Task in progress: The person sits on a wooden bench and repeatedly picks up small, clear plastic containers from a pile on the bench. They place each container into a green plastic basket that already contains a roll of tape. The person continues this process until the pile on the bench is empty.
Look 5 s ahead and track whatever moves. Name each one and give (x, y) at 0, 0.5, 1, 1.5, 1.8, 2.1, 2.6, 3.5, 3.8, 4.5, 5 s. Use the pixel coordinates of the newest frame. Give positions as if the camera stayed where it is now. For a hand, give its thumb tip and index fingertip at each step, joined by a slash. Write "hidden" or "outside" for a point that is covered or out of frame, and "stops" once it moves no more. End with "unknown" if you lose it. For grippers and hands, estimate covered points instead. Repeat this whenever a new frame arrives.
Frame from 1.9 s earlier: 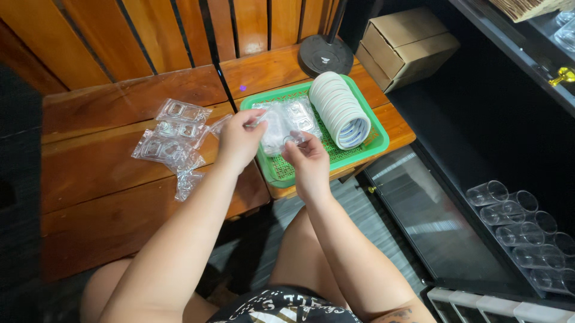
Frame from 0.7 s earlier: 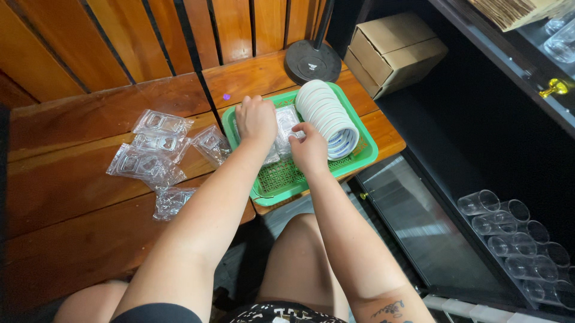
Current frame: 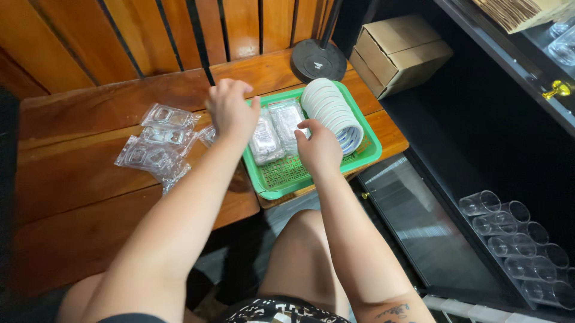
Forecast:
clear plastic packet: (174, 179) (174, 179) (175, 202) (176, 199) (178, 199) (177, 199) (181, 202) (262, 159) (294, 160) (301, 162) (301, 163)
left hand: (255, 101)/(248, 92) (176, 162)/(168, 159) (160, 195)/(154, 186) (179, 200)/(166, 188) (182, 201)/(167, 188) (184, 199)/(171, 187) (179, 193)/(173, 183) (254, 158)/(244, 144) (282, 164)/(285, 154) (294, 175)/(284, 164) (290, 177)/(284, 168)
right hand: (297, 132)/(298, 128) (245, 158)/(244, 153) (205, 204)/(205, 181) (197, 213)/(196, 187) (198, 210)/(198, 188) (197, 210)/(197, 191) (196, 215)/(194, 194) (282, 155)/(288, 140) (307, 153)/(310, 146) (309, 160)/(306, 155) (310, 162)/(306, 156)

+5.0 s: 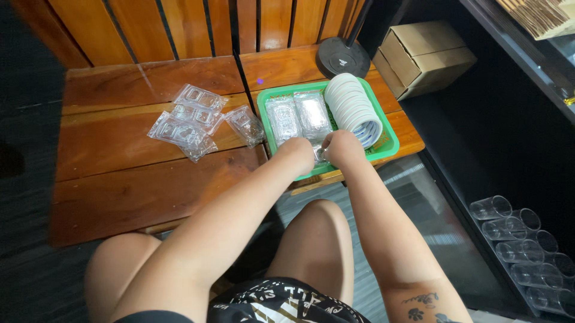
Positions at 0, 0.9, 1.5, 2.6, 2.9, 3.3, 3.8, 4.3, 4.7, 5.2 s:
clear plastic packet: (244, 127) (244, 127) (243, 124) (235, 169) (239, 173) (235, 177) (228, 176) (297, 149) (318, 149) (319, 154)
left hand: (307, 166)/(301, 157) (221, 166)/(220, 162) (223, 163)/(221, 160) (230, 166)/(225, 152) (229, 168)/(229, 162) (224, 178)/(221, 168) (216, 177)/(210, 166) (285, 153)/(277, 126) (302, 154)/(303, 154) (304, 151)/(302, 157)
right hand: (327, 154)/(323, 149) (232, 163)/(235, 150) (240, 149)/(247, 140) (244, 188)/(245, 179) (251, 192)/(255, 173) (251, 188)/(255, 167) (256, 187)/(255, 173) (323, 149)/(322, 139) (335, 148)/(330, 143) (333, 154)/(328, 151)

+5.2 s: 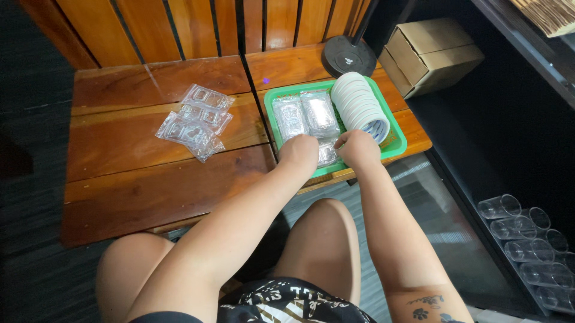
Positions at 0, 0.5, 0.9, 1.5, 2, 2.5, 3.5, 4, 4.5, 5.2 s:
clear plastic packet: (327, 153) (312, 155) (312, 155) (312, 155) (312, 155) (312, 155) (312, 155) (312, 155) (312, 155) hidden
clear plastic packet: (186, 134) (186, 134) (186, 134) (194, 133) (200, 141) (216, 160) (227, 147) (240, 145) (302, 139) (326, 150)
left hand: (311, 150)/(310, 156) (279, 152)/(278, 148) (198, 151)/(196, 150) (178, 129)/(169, 118) (193, 153)/(178, 122) (217, 175)/(205, 165) (236, 154)/(221, 154) (228, 133)/(221, 123) (282, 140)/(280, 124) (312, 146)/(310, 153)
right hand: (341, 153)/(336, 150) (316, 139)/(317, 133) (251, 165)/(248, 159) (223, 182)/(224, 175) (225, 174)/(228, 164) (225, 173)/(228, 165) (235, 160)/(239, 154) (255, 152)/(258, 144) (326, 137)/(337, 125) (343, 147)/(341, 141)

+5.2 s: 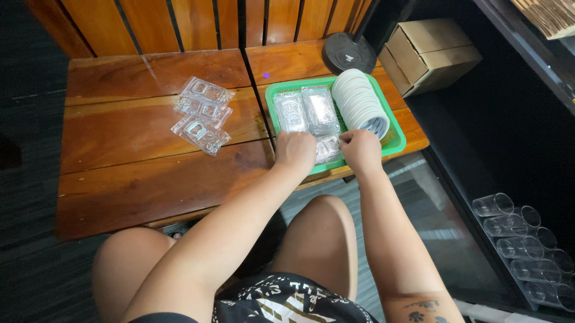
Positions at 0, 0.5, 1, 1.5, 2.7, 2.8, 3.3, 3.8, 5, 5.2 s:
clear plastic packet: (200, 135) (200, 135) (200, 135) (197, 138) (196, 145) (197, 148) (196, 160) (283, 157) (329, 152) (329, 151)
left hand: (313, 144)/(311, 151) (303, 135)/(300, 134) (179, 130)/(172, 122) (181, 143)/(180, 126) (192, 154)/(196, 137) (193, 157)/(195, 138) (200, 157)/(202, 150) (274, 159)/(269, 144) (310, 140)/(315, 142) (311, 140)/(314, 146)
right hand: (343, 146)/(341, 139) (340, 144)/(344, 134) (238, 170)/(233, 160) (211, 165)/(216, 139) (205, 167)/(213, 156) (200, 169)/(210, 158) (217, 174)/(219, 166) (310, 148)/(305, 143) (337, 146)/(342, 137) (337, 149)/(340, 138)

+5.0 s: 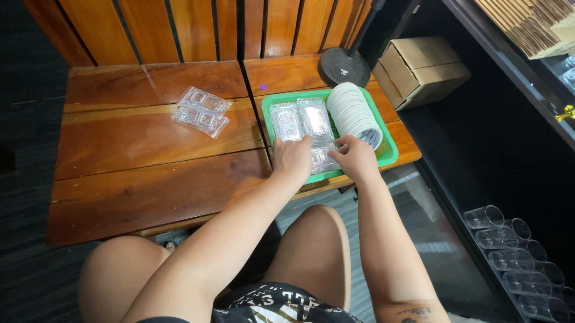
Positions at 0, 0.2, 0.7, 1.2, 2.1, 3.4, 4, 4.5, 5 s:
clear plastic packet: (322, 159) (321, 158) (308, 159) (308, 159) (308, 159) (308, 159) hidden hidden hidden
clear plastic packet: (200, 119) (200, 119) (200, 119) (200, 119) (200, 120) (285, 135) (322, 154) (319, 157) (312, 156)
left hand: (304, 148)/(309, 150) (305, 148)/(308, 154) (301, 152)/(298, 145) (205, 133)/(199, 128) (191, 117)/(185, 108) (269, 141)/(267, 130) (309, 160)/(309, 152) (299, 160)/(302, 159) (285, 148)/(281, 140)
right hand: (331, 154)/(336, 145) (331, 157)/(334, 147) (326, 154)/(333, 142) (240, 143)/(248, 131) (213, 127)/(219, 120) (303, 141)/(307, 129) (338, 152)/(336, 147) (334, 156)/(332, 152) (322, 143)/(325, 135)

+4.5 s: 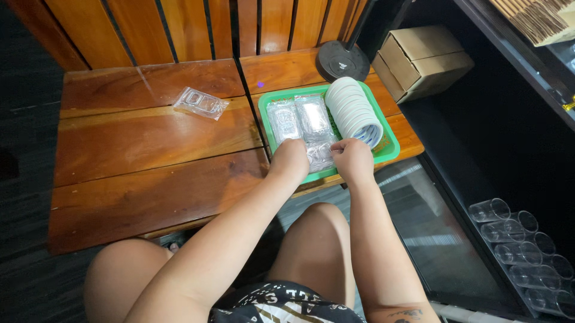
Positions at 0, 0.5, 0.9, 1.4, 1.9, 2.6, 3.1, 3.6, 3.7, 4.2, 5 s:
clear plastic packet: (201, 103) (201, 103) (201, 103) (201, 105) (203, 104) (205, 113) (200, 105) (275, 132) (297, 139) (326, 153) (324, 156)
left hand: (300, 160)/(303, 158) (285, 147)/(281, 140) (211, 129)/(208, 126) (187, 114)/(180, 105) (193, 110)/(189, 102) (192, 115)/(187, 115) (187, 113)/(181, 108) (265, 141)/(265, 133) (283, 148)/(284, 140) (311, 158)/(312, 150) (308, 159)/(308, 154)
right hand: (336, 154)/(334, 150) (323, 142)/(325, 133) (244, 134)/(245, 126) (222, 117)/(228, 112) (213, 118)/(217, 106) (219, 118)/(222, 113) (220, 113)/(223, 107) (298, 133)/(303, 123) (313, 143)/(318, 130) (341, 149)/(339, 142) (339, 156)/(338, 148)

